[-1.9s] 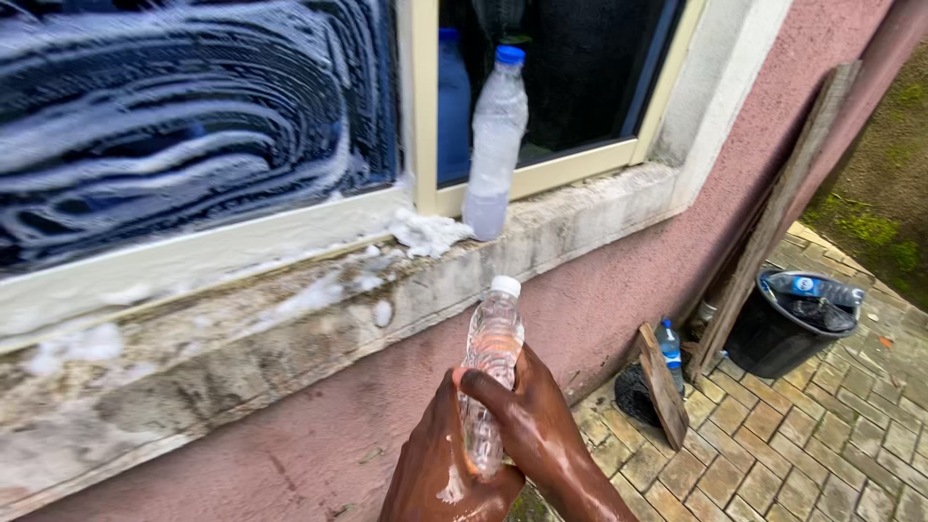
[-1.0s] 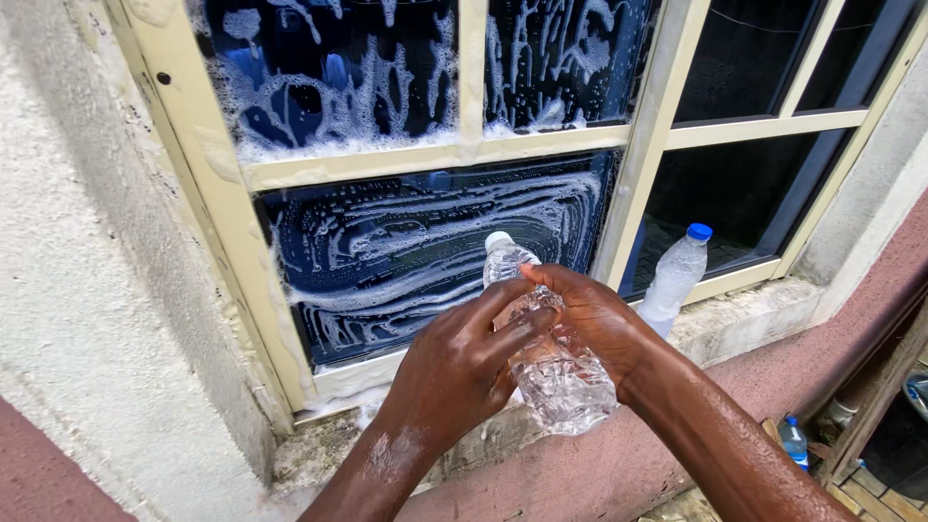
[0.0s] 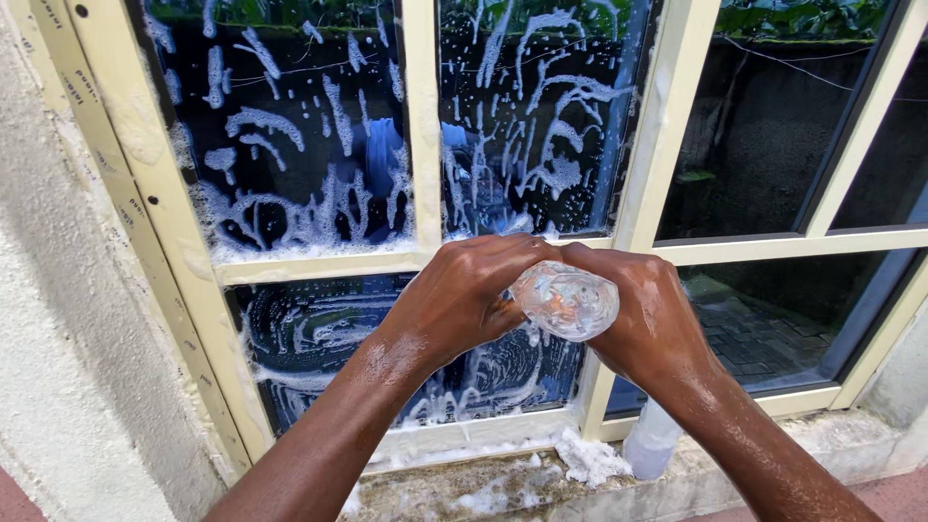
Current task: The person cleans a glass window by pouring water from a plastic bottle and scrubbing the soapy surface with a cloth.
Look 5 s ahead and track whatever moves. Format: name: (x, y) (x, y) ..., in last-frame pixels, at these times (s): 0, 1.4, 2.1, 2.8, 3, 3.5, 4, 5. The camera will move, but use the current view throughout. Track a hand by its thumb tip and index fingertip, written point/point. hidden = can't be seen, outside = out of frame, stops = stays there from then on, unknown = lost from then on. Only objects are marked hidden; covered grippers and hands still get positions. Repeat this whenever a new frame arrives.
clear plastic bottle with white cap: (564, 300) (336, 278) (139, 307) (434, 244) (446, 251) (415, 295) (408, 298) (607, 253)
left hand: (529, 311)/(557, 252) (326, 294)/(328, 246) (135, 315)/(141, 285) (421, 270)/(424, 237) (447, 296)/(445, 243) (417, 319)/(415, 274) (390, 331)/(387, 302) (577, 275)/(566, 272)
right hand: (551, 301)/(554, 258) (337, 286)/(341, 261) (157, 309)/(162, 291) (443, 257)/(438, 227) (454, 259)/(451, 235) (375, 326)/(415, 286) (360, 334)/(413, 306) (575, 267)/(606, 231)

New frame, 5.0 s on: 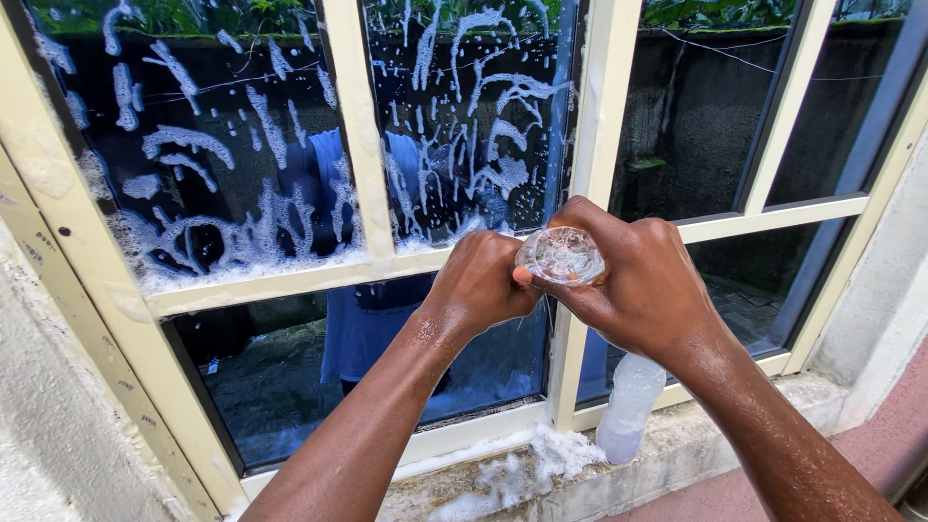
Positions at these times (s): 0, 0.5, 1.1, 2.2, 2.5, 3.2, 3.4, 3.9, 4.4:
clear plastic bottle with white cap: (560, 258) (542, 267) (311, 300) (147, 390) (77, 416) (110, 402) (183, 383) (378, 327) (524, 279)
left hand: (533, 281)/(522, 278) (530, 296)/(521, 286) (294, 339)/(282, 332) (136, 430)/(137, 409) (71, 450)/(65, 438) (125, 439)/(99, 449) (195, 414)/(170, 422) (381, 361)/(367, 345) (518, 318)/(505, 302)
right hand: (526, 280)/(556, 237) (521, 290)/(547, 256) (253, 340)/(302, 302) (10, 472)/(99, 383) outside/(16, 399) (14, 454)/(67, 392) (102, 428)/(153, 369) (321, 369)/(357, 310) (494, 299)/(518, 258)

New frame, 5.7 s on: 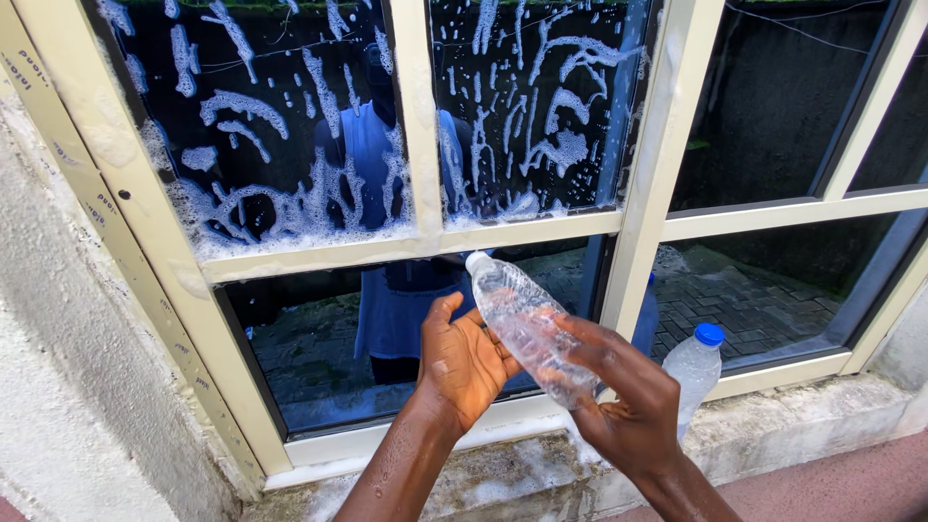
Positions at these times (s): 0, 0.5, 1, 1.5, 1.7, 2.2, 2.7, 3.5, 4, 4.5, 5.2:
clear plastic bottle with white cap: (528, 326) (505, 380) (484, 393) (445, 398) (415, 422) (394, 430) (361, 429) (253, 452) (253, 450) (256, 444) (248, 441)
white soapy cloth: (584, 444) (580, 440) (576, 438) (560, 356) (514, 306) (541, 313) (471, 365) (437, 384) (346, 415) (504, 379) (375, 409)
left hand: (474, 297)/(525, 299) (507, 327)/(509, 323) (534, 373)/(505, 357) (489, 401)/(464, 383) (460, 418)/(436, 405) (431, 414)/(413, 414) (397, 413)/(380, 413) (294, 433)/(280, 434) (288, 421)/(282, 435) (289, 416)/(282, 427) (279, 419)/(274, 430)
right hand: (558, 378)/(572, 357) (570, 444)/(520, 401) (574, 437)/(591, 414) (562, 364)/(573, 355) (518, 318)/(524, 309) (539, 317)/(551, 307) (477, 368)/(471, 355) (438, 391)/(439, 375) (354, 441)/(345, 424) (492, 399)/(494, 383) (387, 427)/(377, 406)

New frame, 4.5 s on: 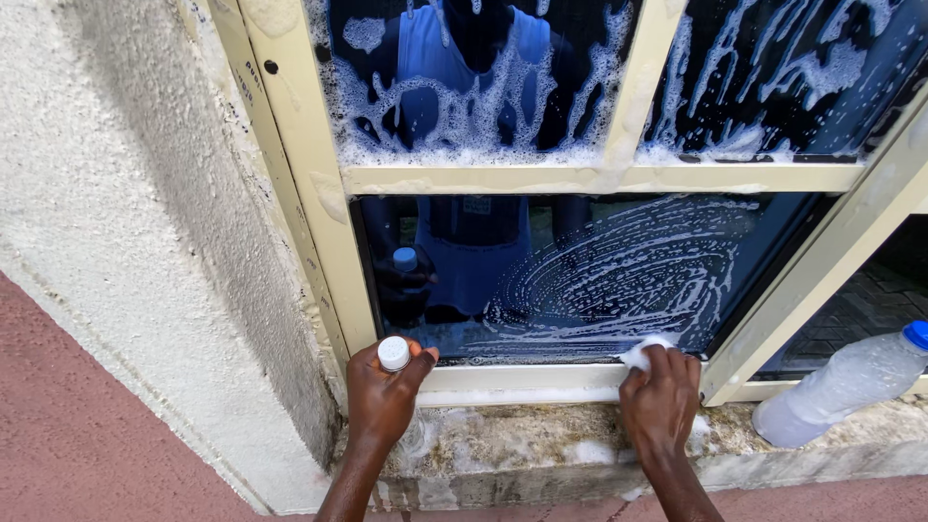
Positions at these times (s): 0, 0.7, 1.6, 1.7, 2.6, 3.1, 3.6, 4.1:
clear plastic bottle with white cap: (397, 377) (390, 373) (383, 385) (384, 387) (372, 377) (372, 385) stops
white soapy cloth: (645, 352) (498, 356) (457, 361) (514, 360) (420, 226) (518, 250) (555, 271) (496, 228)
left hand: (431, 354)/(423, 364) (423, 356)/(416, 367) (415, 354)/(410, 369) (416, 354)/(411, 372) (404, 351)/(400, 365) stops
right hand: (631, 371)/(633, 354) (509, 377)/(503, 354) (474, 385)/(458, 366) (527, 382)/(514, 363) (411, 260)/(402, 246) (497, 271)/(504, 257) (552, 271)/(562, 264) (505, 221)/(515, 216)

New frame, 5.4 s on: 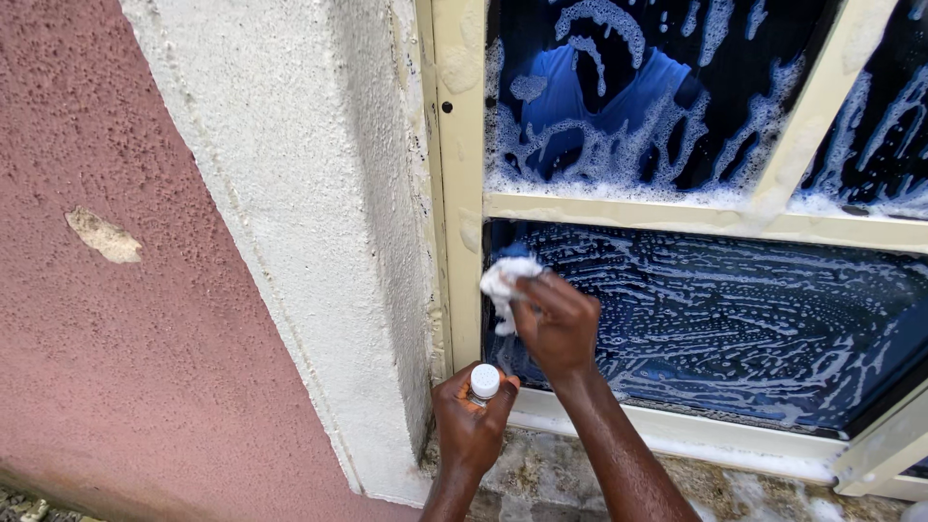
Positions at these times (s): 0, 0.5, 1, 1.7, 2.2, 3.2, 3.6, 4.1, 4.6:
clear plastic bottle with white cap: (483, 394) (488, 391) (489, 394) (494, 388) (493, 388) (595, 415) (606, 414) (607, 402) (592, 413)
white soapy cloth: (508, 281) (511, 365) (719, 322) (669, 255) (841, 324) (801, 284) (836, 422) (610, 390) (835, 428)
left hand: (512, 377)/(509, 385) (514, 381)/(514, 378) (520, 381)/(517, 384) (523, 379)/(520, 381) (521, 381)/(518, 382) (628, 389)/(618, 396) (646, 403)/(636, 412) (634, 398)/(630, 400) (621, 410)/(617, 409)
right hand: (511, 295)/(507, 282) (509, 377)/(506, 364) (731, 337)/(749, 314) (666, 262)/(690, 255) (823, 327)/(857, 322) (779, 318)/(814, 295) (825, 424)/(856, 433) (614, 412)/(624, 400) (837, 441)/(858, 431)

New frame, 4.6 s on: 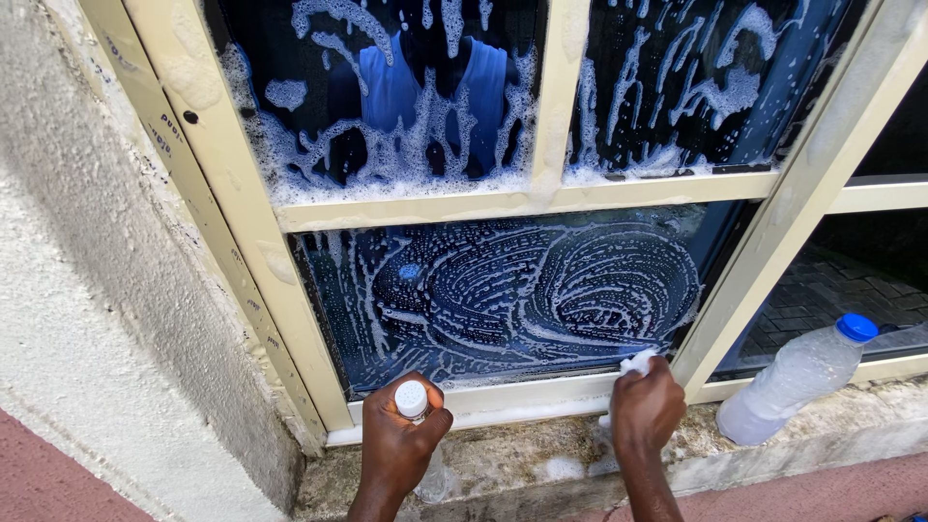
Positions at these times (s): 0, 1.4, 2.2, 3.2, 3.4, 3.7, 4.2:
clear plastic bottle with white cap: (416, 423) (419, 419) (323, 426) (297, 447) stops
white soapy cloth: (637, 364) (550, 397) (388, 406) (370, 417) (475, 403) (360, 413) (512, 390)
left hand: (444, 411)/(438, 412) (442, 406)/(439, 408) (367, 406)/(355, 400) (326, 422)/(325, 428) (328, 424)/(327, 426) stops
right hand: (638, 375)/(652, 361) (570, 400)/(558, 375) (415, 407)/(397, 393) (398, 423)/(378, 404) (485, 416)/(475, 389) (391, 419)/(371, 404) (521, 402)/(514, 377)

